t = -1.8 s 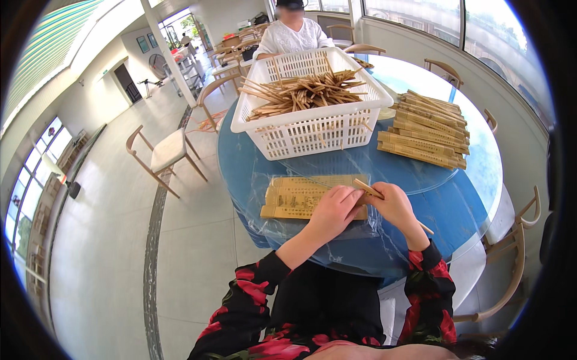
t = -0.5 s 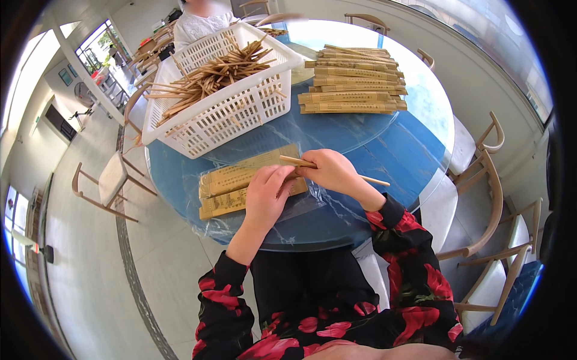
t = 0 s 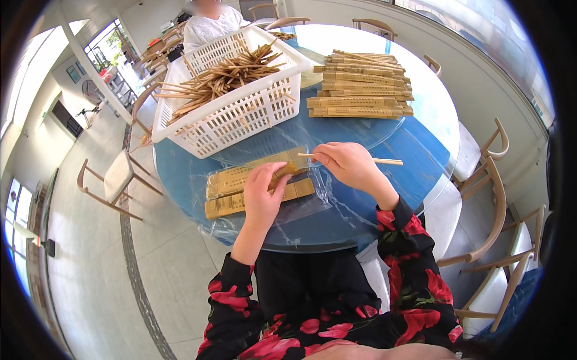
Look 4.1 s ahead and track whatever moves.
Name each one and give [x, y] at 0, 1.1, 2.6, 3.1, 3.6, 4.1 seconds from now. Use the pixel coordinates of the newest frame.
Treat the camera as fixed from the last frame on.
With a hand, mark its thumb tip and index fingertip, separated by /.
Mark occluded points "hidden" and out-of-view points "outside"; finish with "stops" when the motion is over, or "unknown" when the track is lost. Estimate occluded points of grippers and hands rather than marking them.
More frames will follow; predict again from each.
pair of wooden chopsticks: [351, 158] [347, 173] [301, 178] [298, 174] hidden hidden
left hand: [287, 176]/[282, 165] [292, 186]/[288, 162] [285, 182]/[286, 180] [273, 180]/[274, 165] [287, 182]/[287, 177] [289, 185]/[290, 180]
right hand: [316, 156]/[317, 158] [309, 177]/[304, 172] [305, 168]/[304, 173] [321, 163]/[308, 170] [305, 185]/[298, 175] [301, 182]/[301, 179]

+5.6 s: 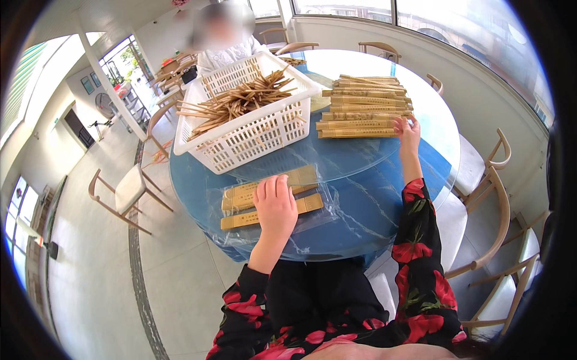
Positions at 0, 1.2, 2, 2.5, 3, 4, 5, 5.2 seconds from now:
wooden chopstick: hidden [201, 111] [321, 164] [324, 165] [326, 167] [323, 171] [353, 172] [353, 173]
wooden chopstick: hidden [201, 113] [324, 165] [326, 166] [329, 168] [325, 173] [353, 174] [353, 174]
left hand: [289, 190]/[285, 177] [185, 118]/[186, 120] [284, 201]/[286, 211] [282, 207]/[291, 204] [289, 214]/[297, 214] [284, 206]/[290, 216] [297, 215]/[292, 200] [295, 214]/[292, 200]
right hand: [404, 116]/[403, 114] [347, 146]/[342, 141] [321, 161]/[309, 169] [325, 158]/[316, 170] [329, 156]/[321, 168] [311, 190]/[306, 185] [323, 170]/[314, 162] [322, 171]/[314, 164]

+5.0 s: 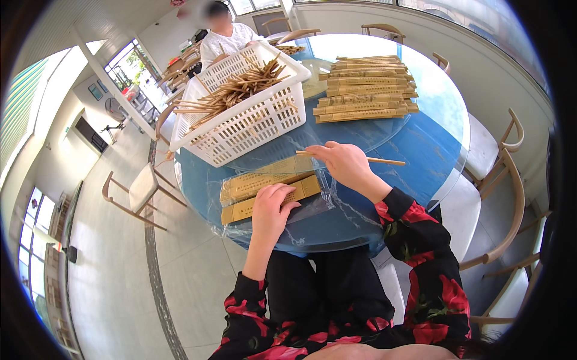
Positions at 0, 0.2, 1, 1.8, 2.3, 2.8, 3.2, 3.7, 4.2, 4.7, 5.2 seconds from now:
brown paper chopstick sleeve: [270, 198] [271, 197] [270, 141] [248, 151] [254, 156] [274, 158] [267, 162] [281, 151] [279, 157] [270, 176] [276, 173]
wooden chopstick: [352, 157] [352, 158] [368, 118] [328, 172] [326, 177] [335, 154] [338, 152] [346, 144] [341, 154] [343, 154] [344, 159]
wooden chopstick: [352, 159] [352, 160] [368, 120] [328, 174] [326, 178] [335, 156] [338, 154] [346, 145] [341, 156] [343, 156] [344, 161]
left hand: [296, 204]/[290, 189] [294, 203]/[290, 189] [271, 140]/[279, 126] [243, 146]/[239, 133] [240, 146]/[237, 134] [294, 153]/[296, 149] [298, 155]/[294, 147] [321, 175]/[317, 181] [314, 170]/[310, 159] [315, 177]/[307, 156] [314, 177]/[314, 155]
right hand: [320, 156]/[310, 149] [319, 158]/[310, 151] [335, 108]/[343, 108] [291, 181]/[296, 171] [297, 188]/[302, 180] [311, 159]/[316, 161] [314, 155]/[318, 159] [325, 146]/[328, 150] [320, 160]/[324, 163] [320, 162]/[326, 163] [320, 166]/[324, 167]

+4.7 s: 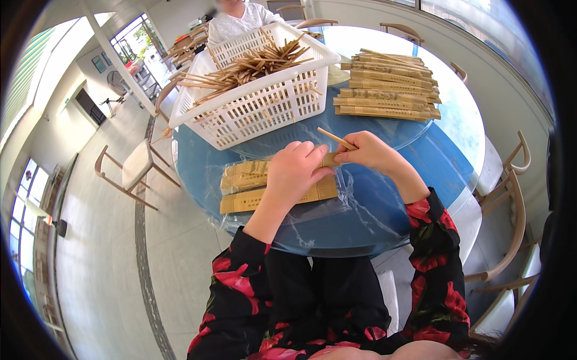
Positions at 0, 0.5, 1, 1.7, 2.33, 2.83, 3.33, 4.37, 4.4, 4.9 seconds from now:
brown paper chopstick sleeve: [279, 166] [287, 163] [283, 166] [284, 165] [284, 167] [278, 165] [257, 172] [274, 165] [274, 165] [271, 171]
wooden chopstick: [361, 151] [361, 157] [360, 154] [359, 159] [359, 160] [370, 157] [342, 170] [371, 150] [370, 151] [364, 166]
wooden chopstick: [361, 153] [361, 158] [359, 156] [359, 161] [359, 163] [369, 160] [343, 174] [339, 168] stops
left hand: [328, 172]/[323, 149] [327, 172]/[331, 149] [325, 171]/[329, 151] [327, 174]/[325, 151] [328, 175]/[329, 156] [316, 161]/[310, 147] [298, 147]/[290, 136] [313, 164]/[309, 151] [314, 165]/[310, 150] [309, 169]/[311, 143]
right hand: [335, 157]/[341, 158] [335, 161]/[338, 162] [332, 160]/[342, 159] [335, 163]/[338, 167] [330, 167]/[338, 166] [335, 150]/[346, 146] [321, 188]/[312, 179] [338, 154]/[335, 154] [337, 155]/[334, 154] [328, 165]/[331, 164]

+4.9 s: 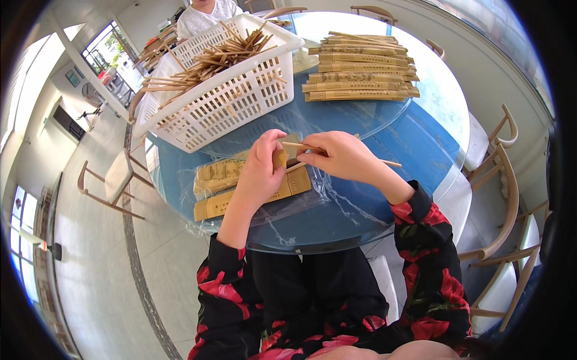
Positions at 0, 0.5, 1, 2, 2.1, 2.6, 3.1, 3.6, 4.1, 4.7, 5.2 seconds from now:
brown paper chopstick sleeve: [243, 168] [254, 166] [256, 165] [253, 182] [253, 183] [248, 178] [250, 178] [247, 177] [249, 182] [234, 176] [239, 176]
wooden chopstick: [341, 154] [336, 156] [332, 157] [339, 156] [337, 158] [349, 144] [351, 149] [352, 144] [350, 144] [303, 137] [292, 155]
left hand: [283, 162]/[283, 134] [294, 169]/[288, 137] [298, 175]/[290, 163] [305, 173]/[302, 155] [303, 171]/[300, 155] [291, 162]/[284, 148] [295, 166]/[288, 149] [279, 152]/[282, 145] [290, 163]/[294, 154] [271, 151]/[270, 150] [280, 154]/[281, 153]
right hand: [302, 157]/[306, 155] [304, 162]/[307, 159] [307, 163]/[305, 164] [304, 161]/[312, 160] [301, 161]/[311, 160] [316, 137]/[319, 143] [315, 152]/[311, 153] [312, 151]/[300, 144] [306, 163]/[300, 148] [340, 123]/[343, 114] [309, 147]/[313, 145]

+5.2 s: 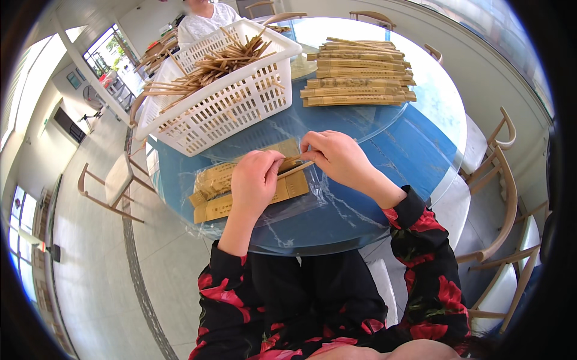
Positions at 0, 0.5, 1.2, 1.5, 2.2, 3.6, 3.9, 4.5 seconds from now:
brown paper chopstick sleeve: [238, 180] [240, 180] [238, 181] [237, 180] [248, 182] [256, 177] [256, 178] [251, 183]
wooden chopstick: [307, 164] [307, 164] [310, 163] [308, 164] [310, 152] [316, 143] [312, 150] [311, 154]
left hand: [278, 159]/[279, 157] [275, 156]/[275, 156] [273, 157]/[273, 154] [271, 156]/[272, 154] [287, 162]/[285, 156] [295, 173]/[291, 154] [293, 171]/[290, 155] [286, 165]/[280, 164]
right hand: [306, 152]/[310, 149] [311, 144]/[302, 145] [305, 168]/[303, 165] [307, 170]/[304, 168] [303, 161]/[311, 159] [312, 155]/[315, 154] [309, 158]/[314, 154] [306, 162]/[308, 158]

